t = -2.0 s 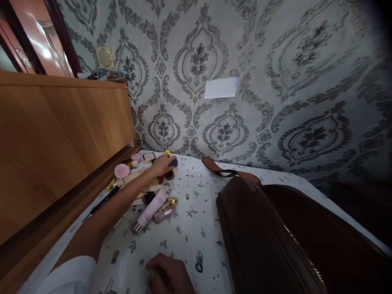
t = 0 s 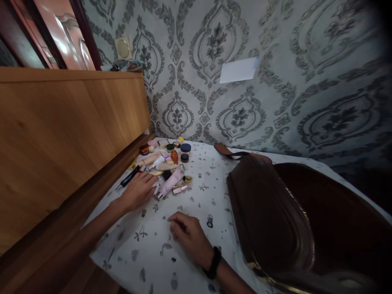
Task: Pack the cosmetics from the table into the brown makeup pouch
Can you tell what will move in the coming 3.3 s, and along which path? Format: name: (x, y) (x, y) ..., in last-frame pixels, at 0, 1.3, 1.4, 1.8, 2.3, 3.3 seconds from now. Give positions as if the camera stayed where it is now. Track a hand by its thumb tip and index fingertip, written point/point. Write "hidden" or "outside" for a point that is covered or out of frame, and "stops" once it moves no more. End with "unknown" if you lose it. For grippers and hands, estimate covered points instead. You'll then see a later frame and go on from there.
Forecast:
cream tube with white cap: hidden (176, 202) (176, 202) (178, 206) (186, 196) (186, 196)
pink tube with silver cap: (170, 184) (175, 179) (176, 179) (175, 186) (167, 191) (167, 191)
left hand: (155, 187)/(159, 182) (173, 175)/(176, 173) (177, 178)/(177, 175) (172, 191)/(179, 183) (159, 182)/(159, 179) (159, 186)/(161, 179)
right hand: (171, 223)/(167, 226) (179, 219)/(173, 216) (179, 219)/(173, 216) (178, 218)/(173, 216) (181, 219)/(175, 203) (182, 216)/(176, 211)

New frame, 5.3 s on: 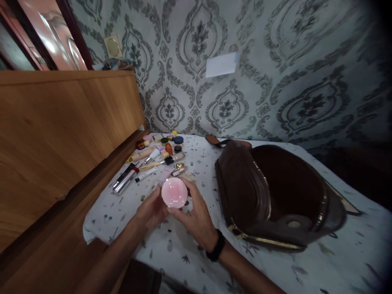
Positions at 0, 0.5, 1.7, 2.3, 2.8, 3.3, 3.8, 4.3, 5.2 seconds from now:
round pink compact: (175, 193) (167, 199) (160, 192) (157, 194) (157, 194) (157, 194) (159, 194) (164, 190) (186, 200)
square gold compact with black center: hidden hidden hidden (166, 154) (177, 176) (188, 197) (179, 202) stops
right hand: (170, 205)/(179, 180) (165, 207)/(166, 195) (162, 191)/(164, 186) (175, 184)/(172, 178) (187, 189)/(186, 184) (196, 200)/(198, 209) (186, 202)/(186, 200) (185, 208)/(182, 198) (195, 207)/(186, 190)

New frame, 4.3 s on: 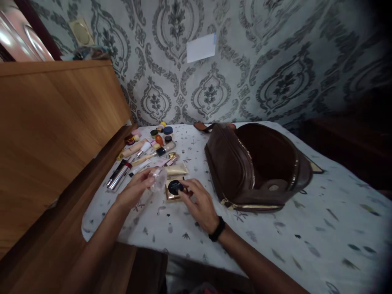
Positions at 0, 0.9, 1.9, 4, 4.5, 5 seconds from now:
round pink compact: (159, 178) (180, 183) (187, 182) hidden hidden (239, 148)
brown makeup pouch: (255, 166) (255, 166) (255, 166) (255, 166) (255, 166) (241, 170)
left hand: (157, 178)/(161, 172) (185, 196)/(182, 173) unknown
right hand: (180, 192)/(177, 183) (189, 188)/(179, 175) (195, 182)/(185, 175) unknown

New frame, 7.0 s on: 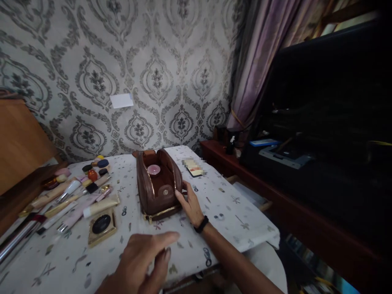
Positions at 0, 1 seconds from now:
left hand: (160, 246)/(171, 232) (102, 201)/(104, 195)

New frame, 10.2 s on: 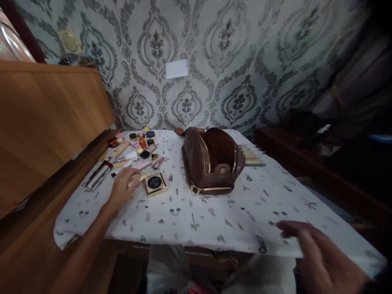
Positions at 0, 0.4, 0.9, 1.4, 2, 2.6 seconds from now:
square gold compact with black center: (155, 183) (156, 183) (158, 178) (164, 177) (175, 179) (198, 165)
left hand: (139, 177)/(140, 173) (157, 191)/(158, 173) (148, 171)/(160, 171) (155, 172)/(167, 173) (177, 190)/(171, 170) (197, 179)/(190, 148)

